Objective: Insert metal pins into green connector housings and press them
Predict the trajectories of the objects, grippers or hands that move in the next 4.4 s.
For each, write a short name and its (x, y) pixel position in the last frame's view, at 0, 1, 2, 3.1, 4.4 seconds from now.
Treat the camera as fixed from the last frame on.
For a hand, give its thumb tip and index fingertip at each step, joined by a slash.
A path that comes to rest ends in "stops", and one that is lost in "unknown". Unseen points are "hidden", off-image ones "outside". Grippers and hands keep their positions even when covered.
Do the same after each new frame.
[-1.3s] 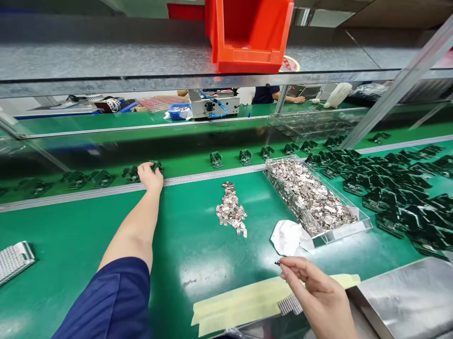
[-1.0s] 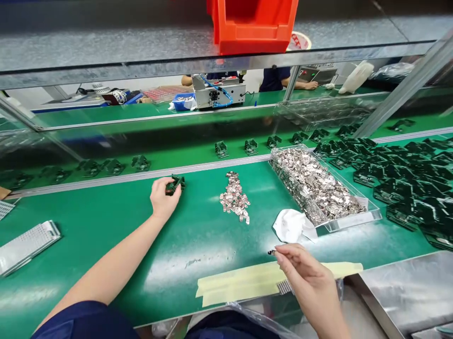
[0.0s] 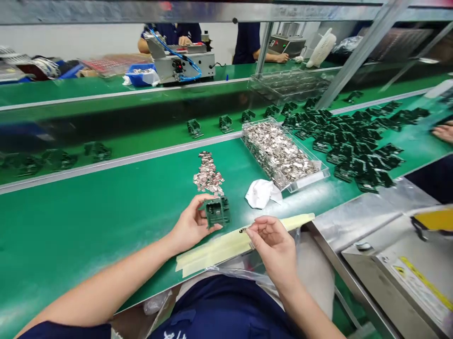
green connector housing: (217, 212) (250, 231) (258, 226) (275, 219) (361, 302)
small silver metal contact: (243, 230) (262, 231) hidden hidden hidden
left hand: (223, 226)/(213, 200) (248, 233)/(246, 219) (267, 232)/(256, 217) (280, 223)/(269, 211) (344, 295)/(360, 272)
right hand: (250, 229)/(256, 223) (258, 233)/(265, 228) (287, 247)/(286, 248) (263, 253)/(263, 264) outside/(396, 298)

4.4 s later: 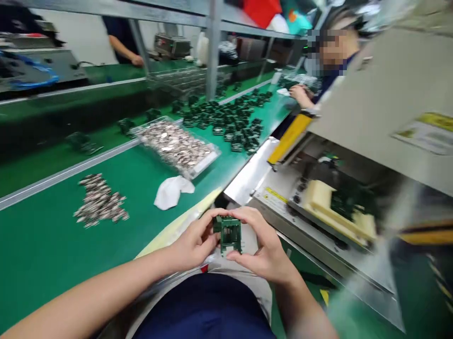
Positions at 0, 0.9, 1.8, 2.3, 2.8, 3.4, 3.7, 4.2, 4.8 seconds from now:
green connector housing: (229, 234) (343, 200) stops
green connector housing: (352, 201) (237, 200) (242, 218) (100, 177) (71, 147) stops
green connector housing: outside outside outside outside outside outside outside (6, 260) (127, 233)
small silver metal contact: hidden hidden hidden hidden hidden (129, 213) (127, 233) (136, 233) (148, 234)
left hand: (222, 236)/(230, 213) (255, 209)/(249, 187) (252, 227)/(261, 209) (78, 183)/(68, 164) (32, 171)/outside outside (11, 252)/outside (63, 264)/(44, 230) (145, 242)/(133, 223)
right hand: (231, 260)/(233, 218) (351, 209)/(363, 188) (430, 300)/(406, 300) unknown

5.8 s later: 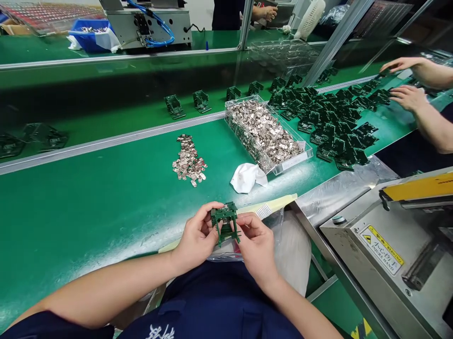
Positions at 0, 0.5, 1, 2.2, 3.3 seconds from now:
green connector housing: (225, 221) (237, 233) (278, 209) (274, 213) outside
left hand: (226, 222)/(224, 207) (234, 230)/(232, 214) (281, 213)/(266, 201) (268, 220)/(267, 203) (419, 324)/(450, 291)
right hand: (233, 222)/(233, 227) (246, 235)/(246, 239) (252, 229)/(249, 238) (282, 225)/(276, 224) outside

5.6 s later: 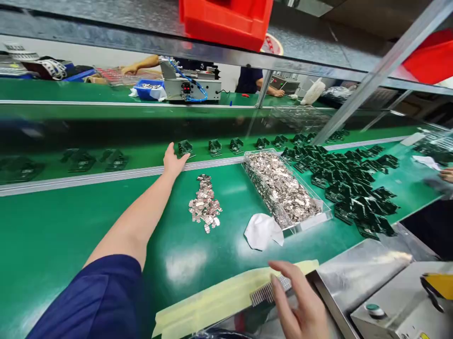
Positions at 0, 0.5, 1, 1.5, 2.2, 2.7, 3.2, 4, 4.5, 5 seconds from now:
green connector housing: (183, 149) (195, 147) stops
green connector housing: (115, 159) (114, 156) (150, 207) (184, 233) (243, 279) (246, 286) (242, 293) (295, 277) (283, 273) (286, 271)
small silver metal contact: hidden (214, 220) (224, 233) (240, 254) (253, 289) (247, 290) hidden hidden hidden hidden
left hand: (184, 155)/(172, 144) (122, 160)/(116, 152) (156, 213)/(138, 196) (183, 249)/(189, 210) (254, 298)/(239, 262) (244, 294)/(241, 269) (241, 291)/(239, 272) (304, 288)/(283, 263) (290, 284)/(274, 262) (290, 278)/(276, 255)
right hand: (277, 277)/(272, 265) (219, 220)/(219, 222) (229, 225)/(225, 223) (241, 251)/(238, 244) (260, 290)/(255, 291) (253, 294)/(250, 295) (249, 296)/(253, 298) (274, 308)/(266, 311) (265, 305)/(261, 315) (262, 305)/(259, 319)

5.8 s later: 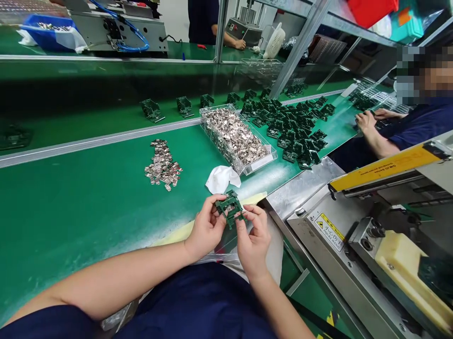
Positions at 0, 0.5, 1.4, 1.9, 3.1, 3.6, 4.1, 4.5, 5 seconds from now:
green connector housing: (437, 278) (437, 278) (437, 278) (437, 278) (291, 231) (253, 171) (132, 114) (140, 112) (140, 112)
green connector housing: (231, 207) (234, 210) (238, 214) outside (452, 275) stops
green connector housing: (16, 137) (16, 137) (16, 137) (16, 137) (16, 137) (16, 137) (16, 137) outside (54, 172)
small silver metal contact: hidden hidden hidden hidden hidden hidden hidden (179, 167) (173, 211)
left hand: (229, 213)/(225, 200) (230, 216)/(228, 201) (231, 217)/(230, 203) outside (305, 245)/(316, 226) (246, 182)/(257, 157) (133, 114)/(113, 102) (44, 118)/(16, 116) (97, 181)/(73, 168)

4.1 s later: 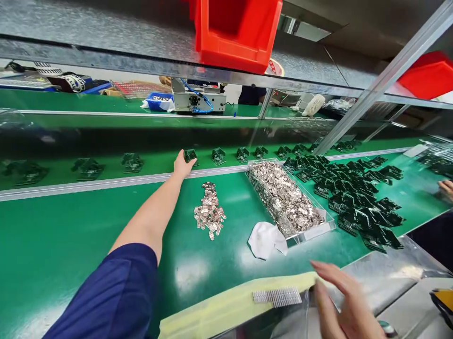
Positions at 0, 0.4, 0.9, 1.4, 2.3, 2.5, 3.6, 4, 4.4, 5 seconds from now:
green connector housing: (132, 162) (132, 159) (152, 214) (162, 232) (236, 291) (238, 295) (244, 320) outside (290, 309) (314, 306)
small silver metal contact: hidden (222, 214) (211, 267) (205, 326) (240, 298) (239, 297) hidden hidden hidden hidden
left hand: (195, 159)/(184, 150) (141, 159)/(128, 155) (158, 217)/(146, 201) (165, 246)/(161, 205) (236, 305)/(234, 274) (235, 306)/(237, 278) (238, 317)/(238, 294) (266, 336)/(264, 311) (292, 305)/(280, 280) (308, 306)/(294, 279)

